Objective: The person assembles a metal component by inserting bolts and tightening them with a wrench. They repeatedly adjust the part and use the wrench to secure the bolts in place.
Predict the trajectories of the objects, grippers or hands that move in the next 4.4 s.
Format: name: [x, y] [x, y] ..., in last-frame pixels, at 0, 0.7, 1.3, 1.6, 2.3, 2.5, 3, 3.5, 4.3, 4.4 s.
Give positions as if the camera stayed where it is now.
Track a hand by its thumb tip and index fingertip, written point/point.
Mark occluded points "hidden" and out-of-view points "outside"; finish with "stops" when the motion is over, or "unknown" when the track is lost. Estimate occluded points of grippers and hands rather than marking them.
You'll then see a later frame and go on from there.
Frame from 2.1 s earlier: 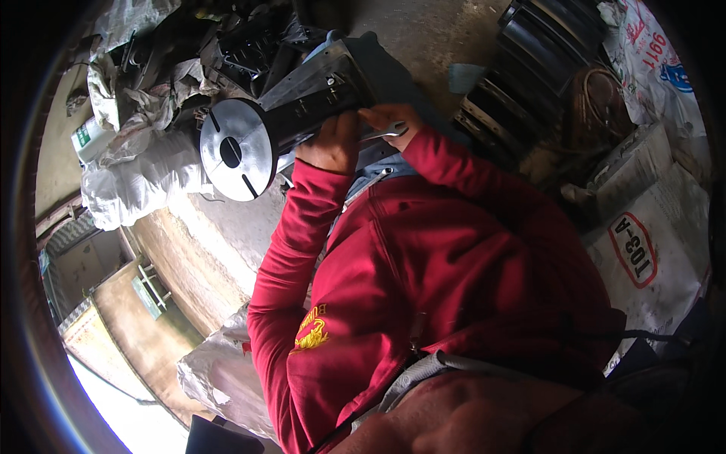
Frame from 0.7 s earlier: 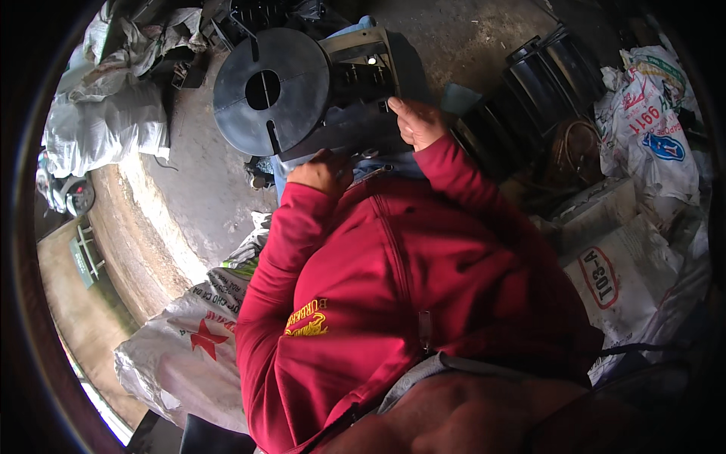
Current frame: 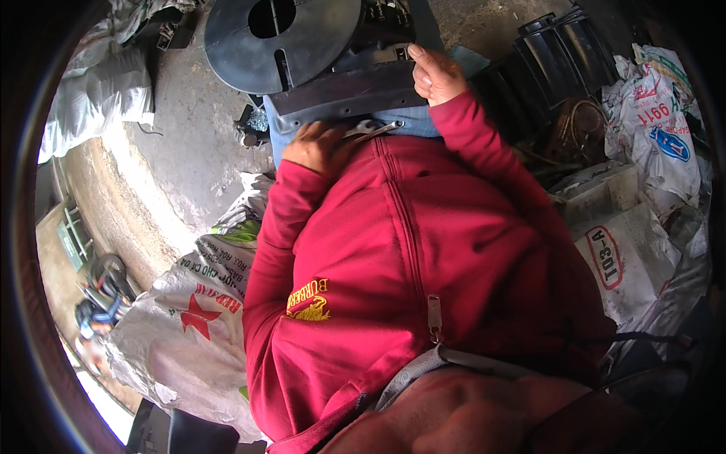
black metal assembly with slotted disc: [329, 54] [328, 46] [325, 44] [325, 39] [332, 38] [331, 36] stops
silver combination wrench: [354, 132] [381, 127] [385, 130] [385, 130] hidden hidden hidden hidden hidden hidden
left hand: [346, 142]/[349, 130] [372, 129]/[374, 117] [365, 111]/[365, 99] [365, 70]/[369, 53] [386, 60]/[399, 46] [389, 60]/[399, 45] [386, 63]/[403, 48] [385, 67]/[391, 51] [387, 61]/[389, 54] [387, 60]/[390, 55]
right hand: [413, 51]/[412, 62] [408, 46]/[415, 64] [409, 49]/[419, 73] [406, 48]/[412, 72] [401, 51]/[401, 70] [398, 50]/[396, 70] [395, 49]/[387, 65] [391, 50]/[387, 71] [385, 50]/[378, 63] [384, 51]/[378, 64]

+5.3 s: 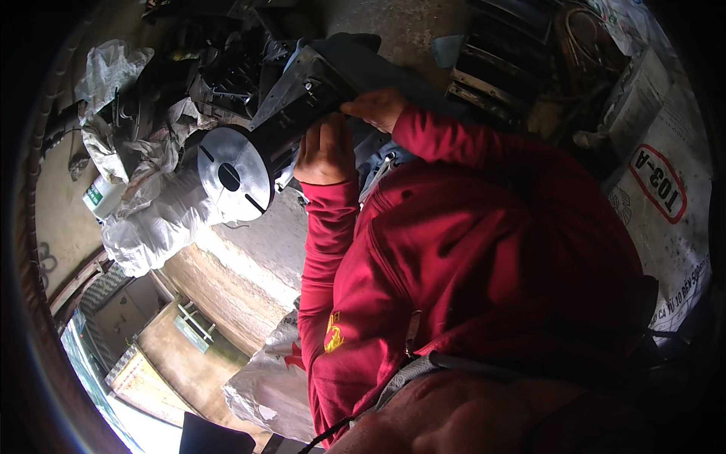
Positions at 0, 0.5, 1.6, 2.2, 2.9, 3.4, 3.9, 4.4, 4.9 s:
silver combination wrench: hidden hidden hidden [326, 138] [324, 138] [328, 139] [330, 136] [331, 139] [337, 155]
left hand: [339, 122]/[334, 115] [341, 125]/[334, 110] [371, 190]/[370, 183] [328, 170]/[315, 148] [333, 170]/[317, 149] [334, 168]/[321, 147] [337, 166]/[323, 145] [339, 165]/[326, 143] [344, 177]/[338, 166]
right hand: [340, 111]/[349, 118] [346, 110]/[354, 121] [346, 106]/[373, 116] [348, 108]/[358, 118] [348, 108]/[364, 119] [350, 107]/[358, 116] [349, 107]/[365, 120] [350, 107]/[367, 118] [351, 105]/[374, 118]

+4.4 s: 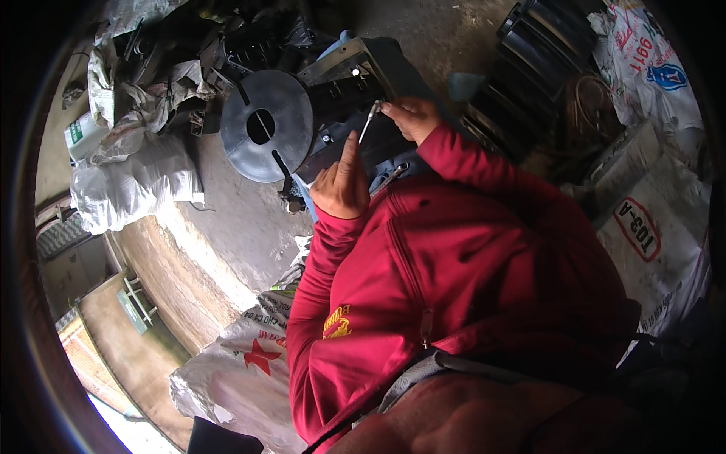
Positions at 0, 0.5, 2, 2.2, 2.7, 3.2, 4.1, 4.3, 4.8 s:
silver combination wrench: [366, 125] [364, 144] hidden hidden hidden hidden hidden hidden hidden
left hand: [353, 157]/[352, 131] [355, 171]/[353, 158] [389, 109]/[381, 109] [395, 110]/[385, 104] [397, 107]/[391, 102] [391, 109]/[384, 102] [388, 110]/[384, 104] [387, 112]/[383, 105] [380, 117]/[377, 102]
right hand: [382, 105]/[393, 120] [383, 103]/[399, 122] [405, 87]/[412, 104] [404, 84]/[413, 103] [405, 82]/[407, 98] [405, 82]/[412, 100] [406, 83]/[404, 100] [403, 84]/[404, 100] [400, 90]/[403, 103]

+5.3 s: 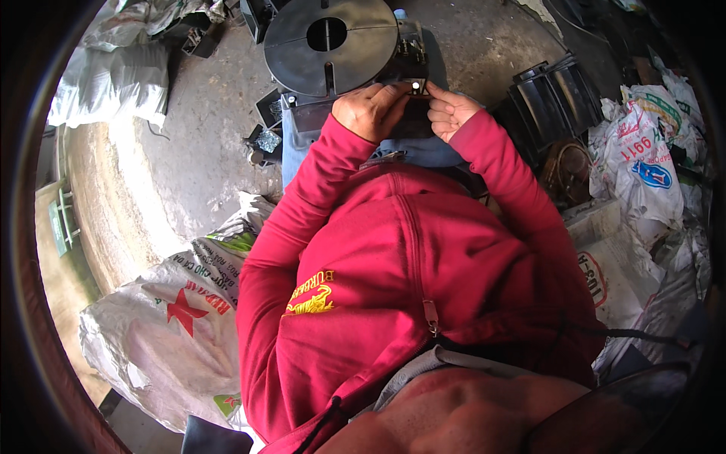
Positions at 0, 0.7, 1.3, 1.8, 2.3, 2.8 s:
silver combination wrench: hidden hidden hidden [354, 161] [355, 168] [334, 151]
silver ring-end wrench: [386, 157] [386, 157] [384, 164] [382, 170] [373, 178] [396, 164]
left hand: [399, 101]/[408, 86] [361, 121]/[376, 128] [267, 129]/[281, 117] [263, 133]/[270, 131] [243, 142]/[249, 132] [305, 139]/[315, 137]
right hand: [431, 84]/[429, 92] [421, 110]/[396, 122] [259, 181]/[255, 145] [383, 152]/[373, 149] [361, 167]/[358, 162] [354, 148]/[351, 142]

